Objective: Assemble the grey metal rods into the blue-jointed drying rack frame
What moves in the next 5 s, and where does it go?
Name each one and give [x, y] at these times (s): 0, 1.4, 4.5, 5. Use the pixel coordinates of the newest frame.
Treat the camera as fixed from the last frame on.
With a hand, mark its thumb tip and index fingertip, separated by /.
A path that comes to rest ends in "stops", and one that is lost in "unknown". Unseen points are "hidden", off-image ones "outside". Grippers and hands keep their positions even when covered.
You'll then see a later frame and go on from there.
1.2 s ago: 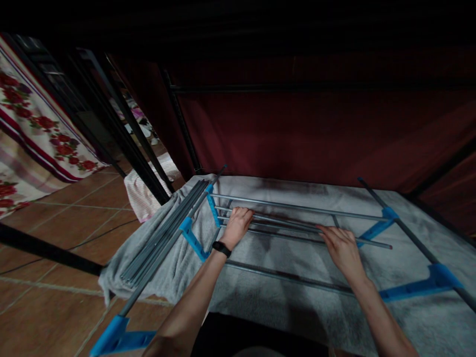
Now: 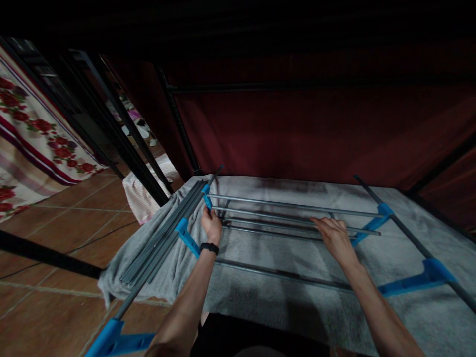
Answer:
grey metal rod: [293, 219] [279, 215] stops
left hand: [213, 211]/[212, 205] [299, 222]/[307, 217] [368, 236]/[362, 228] [367, 237]/[361, 229]
right hand: [317, 228]/[308, 219] [314, 225]/[306, 219] [375, 219]/[367, 225] [374, 220]/[365, 224]

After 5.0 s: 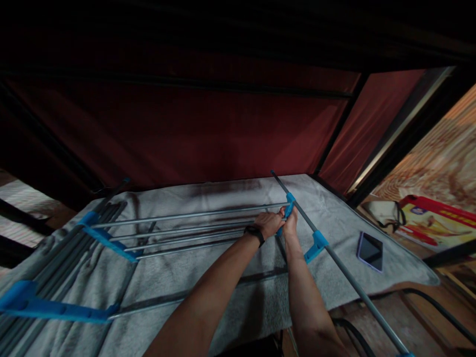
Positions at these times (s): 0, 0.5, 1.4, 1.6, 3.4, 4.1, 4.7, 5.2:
grey metal rod: [210, 224] [209, 225] [207, 224] [208, 225] [216, 231] [221, 234] stops
blue-jointed drying rack frame: [217, 252] [216, 252] [215, 253] [215, 255] [212, 264] stops
left hand: [285, 225]/[282, 218] [284, 224]/[281, 221] [285, 225]/[282, 220] [286, 225]/[283, 219] [204, 238]/[202, 235] [173, 239]/[174, 236] [152, 241]/[152, 242] [129, 257]/[125, 251]
right hand: [288, 208]/[284, 213] [289, 208]/[284, 215] [288, 209]/[285, 213] [287, 209]/[285, 212] [293, 222]/[290, 225] [272, 221]/[275, 232] [274, 222]/[276, 232] [255, 234]/[255, 230]

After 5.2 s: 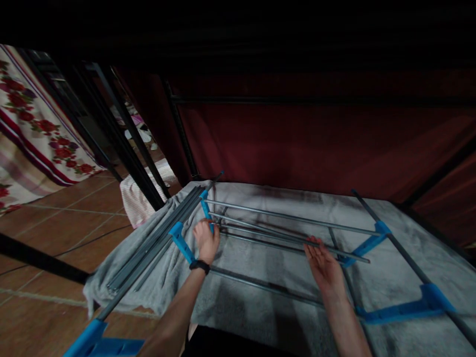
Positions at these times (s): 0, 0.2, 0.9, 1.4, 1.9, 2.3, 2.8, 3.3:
grey metal rod: [285, 235] [287, 236] [285, 239] [292, 250] [263, 249] [263, 249] [266, 247] [266, 245]
left hand: [215, 225]/[213, 221] [213, 218]/[208, 215] [214, 208]/[212, 216] [214, 208]/[212, 213] [216, 234]/[211, 231] [228, 250]/[226, 241] [227, 249]/[225, 241] [224, 252]/[223, 240]
right hand: [318, 246]/[318, 242] [310, 244]/[312, 244] [318, 236]/[317, 252] [329, 248]/[332, 263] [318, 239]/[318, 257] [310, 232]/[312, 248] stops

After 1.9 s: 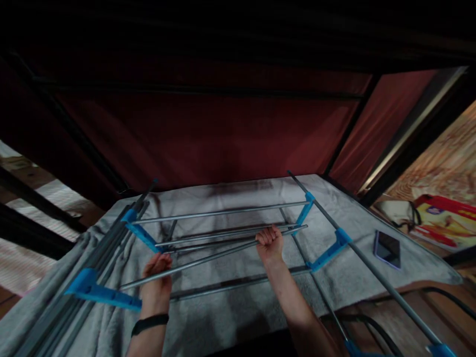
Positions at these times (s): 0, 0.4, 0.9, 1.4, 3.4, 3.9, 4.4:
grey metal rod: [225, 253] [225, 253] [227, 251] [227, 248] [227, 226] stops
left hand: [166, 259]/[159, 257] [185, 272]/[181, 261] [183, 271]/[179, 263] [180, 276]/[176, 262] [173, 232]/[173, 232] [171, 235]/[171, 237] [172, 229]/[172, 234]
right hand: [272, 225]/[275, 240] [265, 220]/[269, 234] [265, 219]/[269, 233] [266, 219]/[270, 233] [304, 224]/[307, 209] stops

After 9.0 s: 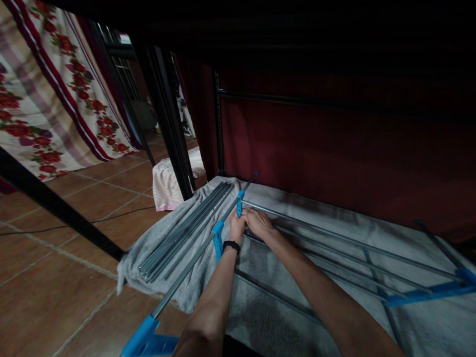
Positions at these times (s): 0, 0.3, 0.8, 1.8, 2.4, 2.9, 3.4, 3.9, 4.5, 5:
grey metal rod: [332, 245] [331, 245] [333, 247] [325, 247] [319, 241] [323, 238] stops
right hand: [248, 215]/[243, 215] [248, 216]/[242, 216] [248, 218]/[245, 214] [253, 221]/[253, 222] [262, 234]/[257, 225] [433, 308]/[445, 293] [451, 289]/[463, 271] [449, 284]/[451, 266] [445, 287]/[446, 269] [444, 286]/[444, 269]

